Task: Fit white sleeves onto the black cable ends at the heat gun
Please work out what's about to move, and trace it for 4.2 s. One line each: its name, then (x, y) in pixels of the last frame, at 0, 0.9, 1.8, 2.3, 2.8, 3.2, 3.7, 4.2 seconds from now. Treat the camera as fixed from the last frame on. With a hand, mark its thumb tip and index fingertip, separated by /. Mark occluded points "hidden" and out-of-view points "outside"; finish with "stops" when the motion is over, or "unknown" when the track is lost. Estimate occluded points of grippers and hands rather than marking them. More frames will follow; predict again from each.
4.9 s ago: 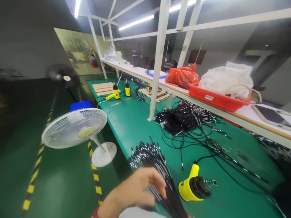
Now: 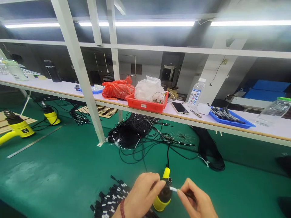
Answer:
black cable with white sleeve: (173, 189) (171, 179) (172, 179) (172, 179) (171, 180) (172, 179) stops
left hand: (164, 181)/(159, 194) (163, 176)/(162, 180) (162, 172)/(161, 181) (163, 175)/(163, 181) (162, 171)/(160, 184) (163, 172)/(162, 180) (162, 172)/(161, 180) (163, 175)/(164, 177)
right hand: (177, 189)/(185, 202) (176, 179)/(180, 188) (178, 180)/(176, 188) (178, 181)/(178, 187) (177, 180)/(179, 193) (177, 180)/(179, 191) (176, 180)/(180, 193) (178, 179)/(183, 191)

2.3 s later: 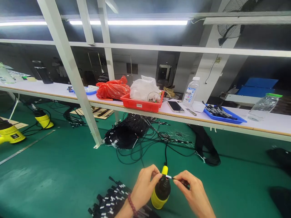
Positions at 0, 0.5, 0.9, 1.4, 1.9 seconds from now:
right hand: (175, 179)/(174, 185) (174, 178)/(176, 190) (174, 178)/(176, 188) (173, 178)/(177, 190) (174, 177)/(179, 188)

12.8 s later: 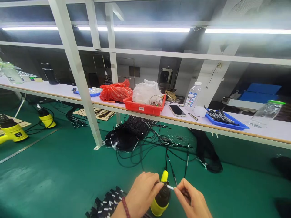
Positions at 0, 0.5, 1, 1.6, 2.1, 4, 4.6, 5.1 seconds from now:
black cable with white sleeve: (170, 187) (170, 182) (170, 183) (169, 182) (169, 181) (178, 174) stops
black cable with white sleeve: hidden hidden hidden hidden hidden hidden (167, 207) (170, 190)
left hand: (161, 182)/(157, 191) (159, 178)/(159, 185) (160, 180)/(160, 184) (160, 180)/(160, 181) (160, 177)/(160, 181) (126, 203)/(130, 199) (162, 199)/(160, 207) (161, 187)/(156, 193)
right hand: (174, 187)/(179, 199) (173, 180)/(178, 191) (174, 183)/(174, 192) (174, 183)/(174, 189) (174, 182)/(174, 189) (195, 192)/(195, 186) unknown

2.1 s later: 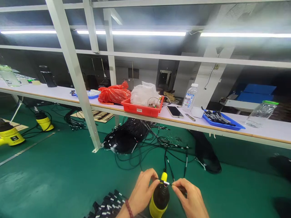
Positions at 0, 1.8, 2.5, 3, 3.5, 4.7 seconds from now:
black cable with white sleeve: (166, 183) (175, 175) stops
black cable with white sleeve: hidden hidden (165, 209) (167, 191) (167, 186) (167, 184)
left hand: (158, 179)/(158, 183) (125, 206)/(129, 202) (160, 200)/(158, 209) (159, 188)/(154, 195) (157, 179)/(155, 189) (158, 182)/(157, 187)
right hand: (172, 183)/(172, 191) (193, 194)/(194, 187) unknown

